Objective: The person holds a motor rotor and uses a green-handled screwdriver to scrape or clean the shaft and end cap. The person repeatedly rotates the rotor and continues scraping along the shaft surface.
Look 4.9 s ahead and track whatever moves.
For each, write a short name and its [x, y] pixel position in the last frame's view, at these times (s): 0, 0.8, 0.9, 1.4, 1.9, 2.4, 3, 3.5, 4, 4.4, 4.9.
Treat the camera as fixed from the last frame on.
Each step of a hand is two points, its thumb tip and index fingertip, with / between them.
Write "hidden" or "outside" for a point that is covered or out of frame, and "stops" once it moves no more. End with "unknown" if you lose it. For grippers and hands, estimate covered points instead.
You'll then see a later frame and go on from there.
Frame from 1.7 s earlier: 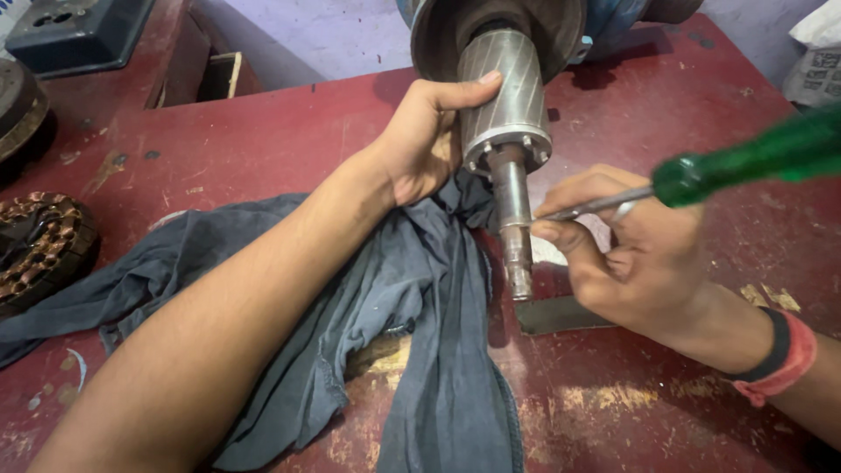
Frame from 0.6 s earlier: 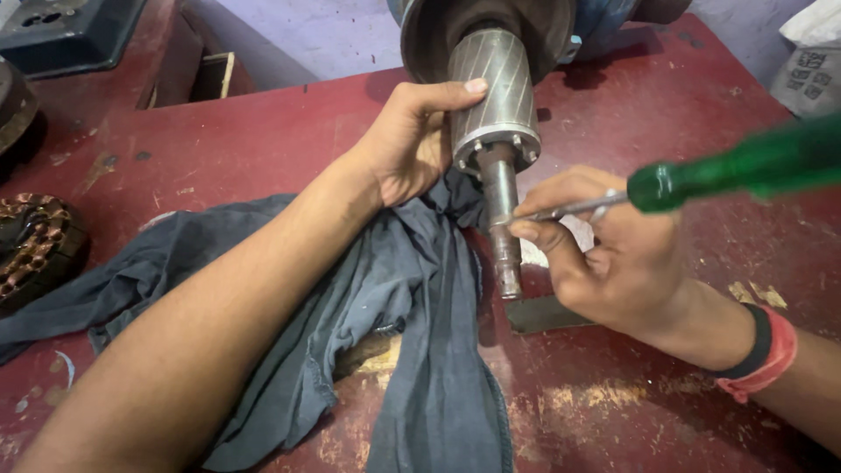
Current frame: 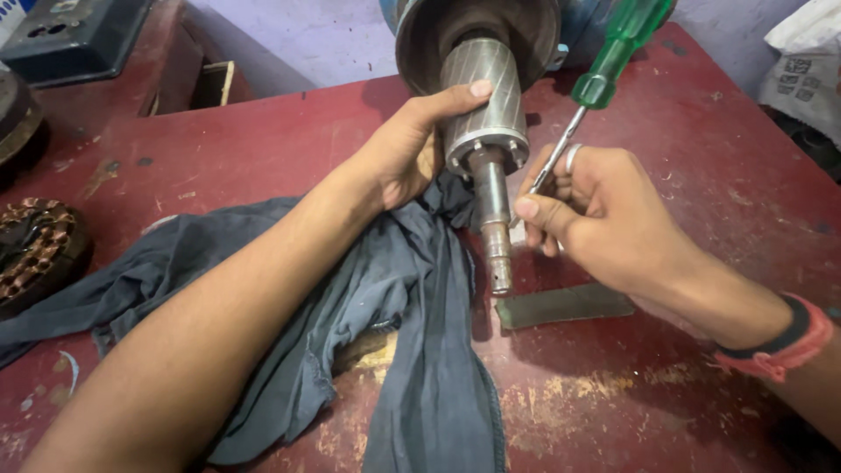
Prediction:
green-handled screwdriver: [593, 91] [605, 102] [602, 100] [606, 99] [576, 94] [572, 82] [549, 78] [558, 76] [535, 92] [544, 75] [531, 99]
right hand: [517, 204]/[513, 208] [516, 213]/[516, 219] [524, 211]/[521, 217] [518, 211]/[516, 216] [506, 207]/[503, 210] [507, 203]/[510, 201] [503, 202]/[508, 203] [504, 201]/[500, 199] [498, 210]/[501, 209] [504, 201]/[504, 191] [499, 222]/[504, 217]

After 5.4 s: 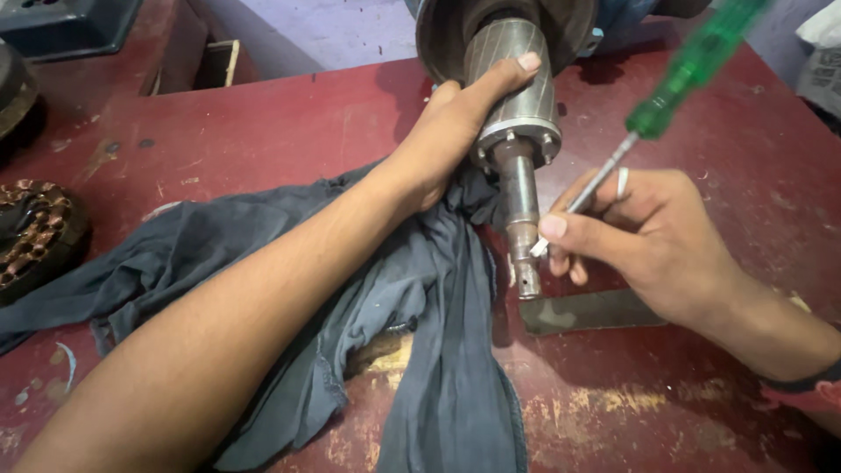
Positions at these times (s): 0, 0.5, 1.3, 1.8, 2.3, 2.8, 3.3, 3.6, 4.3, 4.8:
green-handled screwdriver: [648, 120] [670, 136] [683, 134] [702, 132] [693, 146] [684, 140] [693, 135] [688, 135] [654, 103] [648, 90]
left hand: [527, 62]/[518, 103] [522, 67]/[525, 112] [525, 65]/[508, 105] [522, 66]/[526, 113] [521, 66]/[525, 113] [524, 66]/[524, 111] [524, 65]/[525, 109] [523, 64]/[516, 108] [527, 64]/[526, 113] [501, 59]/[531, 89]
right hand: [554, 229]/[551, 240] [548, 236]/[550, 248] [552, 228]/[551, 241] [559, 230]/[555, 240] [549, 234]/[550, 245] [549, 240]/[549, 248] [554, 229]/[551, 242] [555, 232]/[555, 243] [545, 213]/[546, 232] [545, 203]/[546, 217]

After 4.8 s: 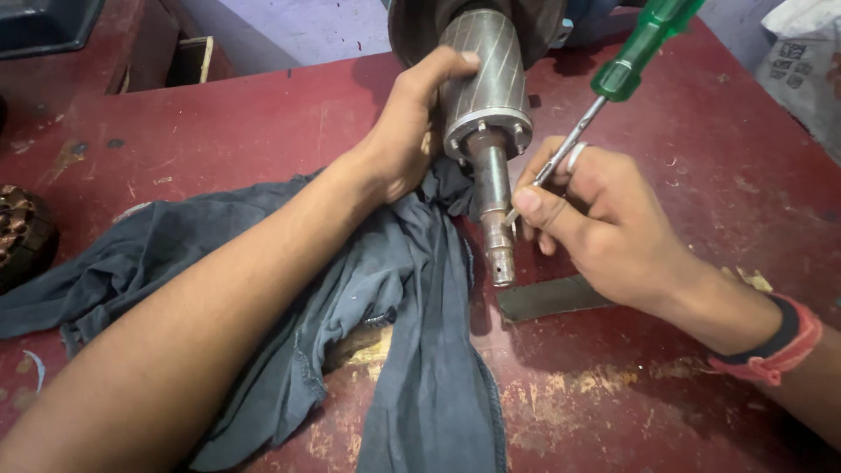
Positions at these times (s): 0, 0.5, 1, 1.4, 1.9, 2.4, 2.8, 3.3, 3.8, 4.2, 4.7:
green-handled screwdriver: [615, 81] [611, 73] [616, 68] [598, 70] [603, 61] [593, 73] [588, 58] [581, 61] [576, 73] [588, 60] [600, 63]
left hand: [472, 55]/[506, 85] [480, 58]/[505, 86] [487, 62]/[507, 93] [496, 58]/[504, 86] [505, 53]/[497, 75] [501, 52]/[484, 76] [497, 54]/[495, 67] [497, 50]/[484, 64] [499, 49]/[482, 69] [496, 53]/[489, 65] [484, 44]/[510, 85]
right hand: [520, 197]/[522, 211] [516, 195]/[517, 204] [520, 191]/[521, 196] [514, 193]/[517, 196] [521, 196]/[520, 198] [518, 203]/[521, 206] [517, 191]/[521, 189] [513, 197]/[513, 196] [518, 201]/[519, 203] [516, 197]/[514, 196] [515, 199]/[515, 204]

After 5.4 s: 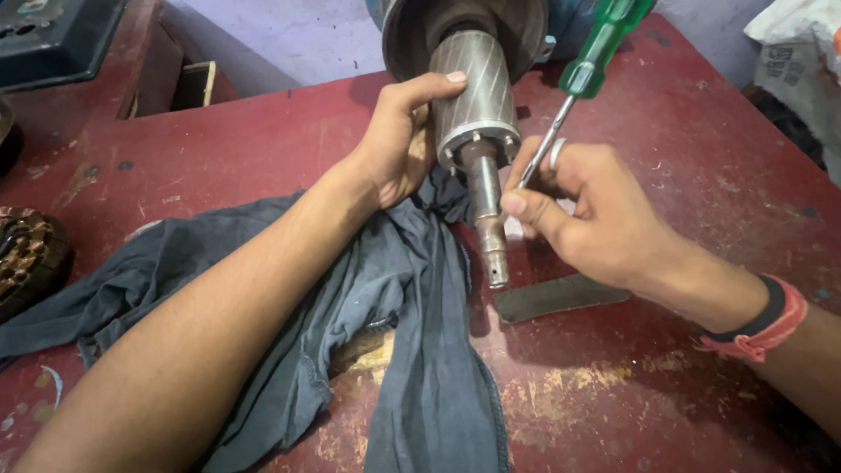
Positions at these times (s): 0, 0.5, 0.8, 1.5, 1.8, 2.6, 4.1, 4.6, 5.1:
green-handled screwdriver: [581, 79] [567, 83] [566, 92] [573, 85] [579, 83] [587, 87] [584, 91] [575, 102] [561, 115]
left hand: [455, 74]/[490, 89] [461, 74]/[490, 94] [473, 75]/[493, 102] [484, 70]/[477, 92] [457, 67]/[494, 102] [466, 75]/[487, 102] [469, 75]/[459, 89] stops

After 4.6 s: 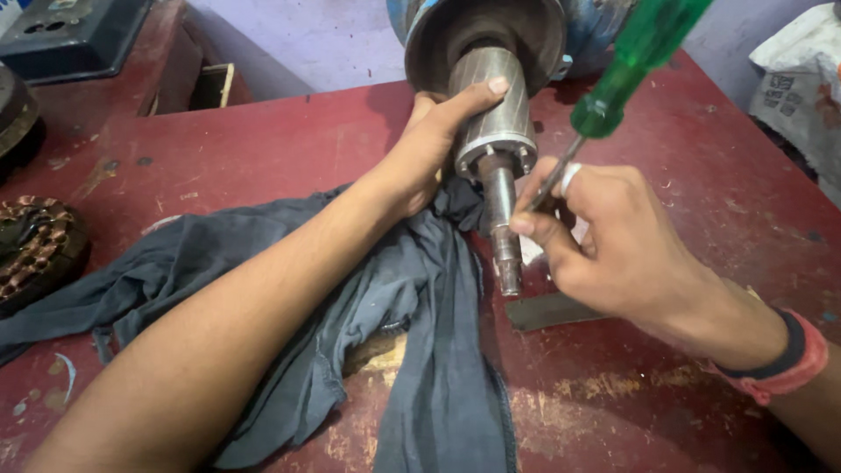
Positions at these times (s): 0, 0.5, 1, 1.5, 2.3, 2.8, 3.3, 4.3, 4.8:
green-handled screwdriver: [595, 116] [580, 128] [571, 114] [580, 110] [579, 130] [587, 115] [574, 108] [599, 135] [609, 125]
right hand: [521, 215]/[512, 210] [520, 218]/[513, 208] [516, 219]/[517, 209] [517, 217]/[516, 208] [520, 219]/[514, 213] [520, 215]/[517, 212] [519, 216]/[515, 209] [521, 230]/[523, 235] [522, 228]/[527, 230]

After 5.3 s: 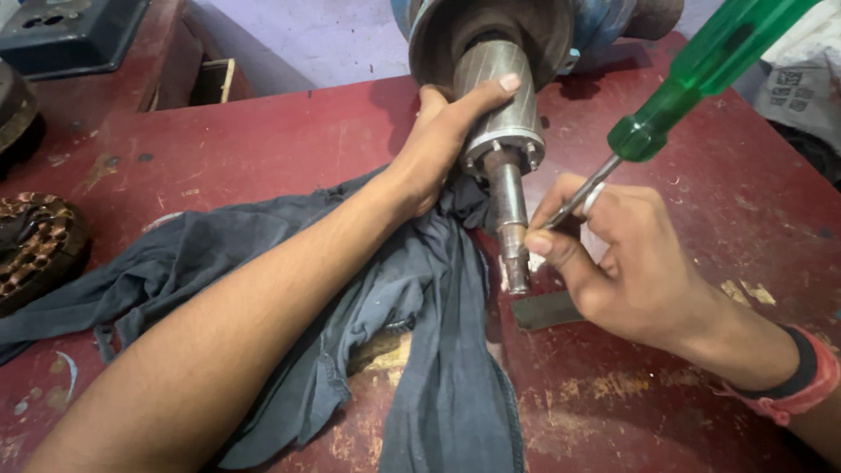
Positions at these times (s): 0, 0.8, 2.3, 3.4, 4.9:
green-handled screwdriver: [636, 138] [625, 123] [684, 214] [697, 236] [692, 272]
right hand: [526, 226]/[535, 229] [529, 224]/[530, 226] [552, 265]/[537, 259] [555, 251]/[552, 251] [529, 251]/[543, 268]

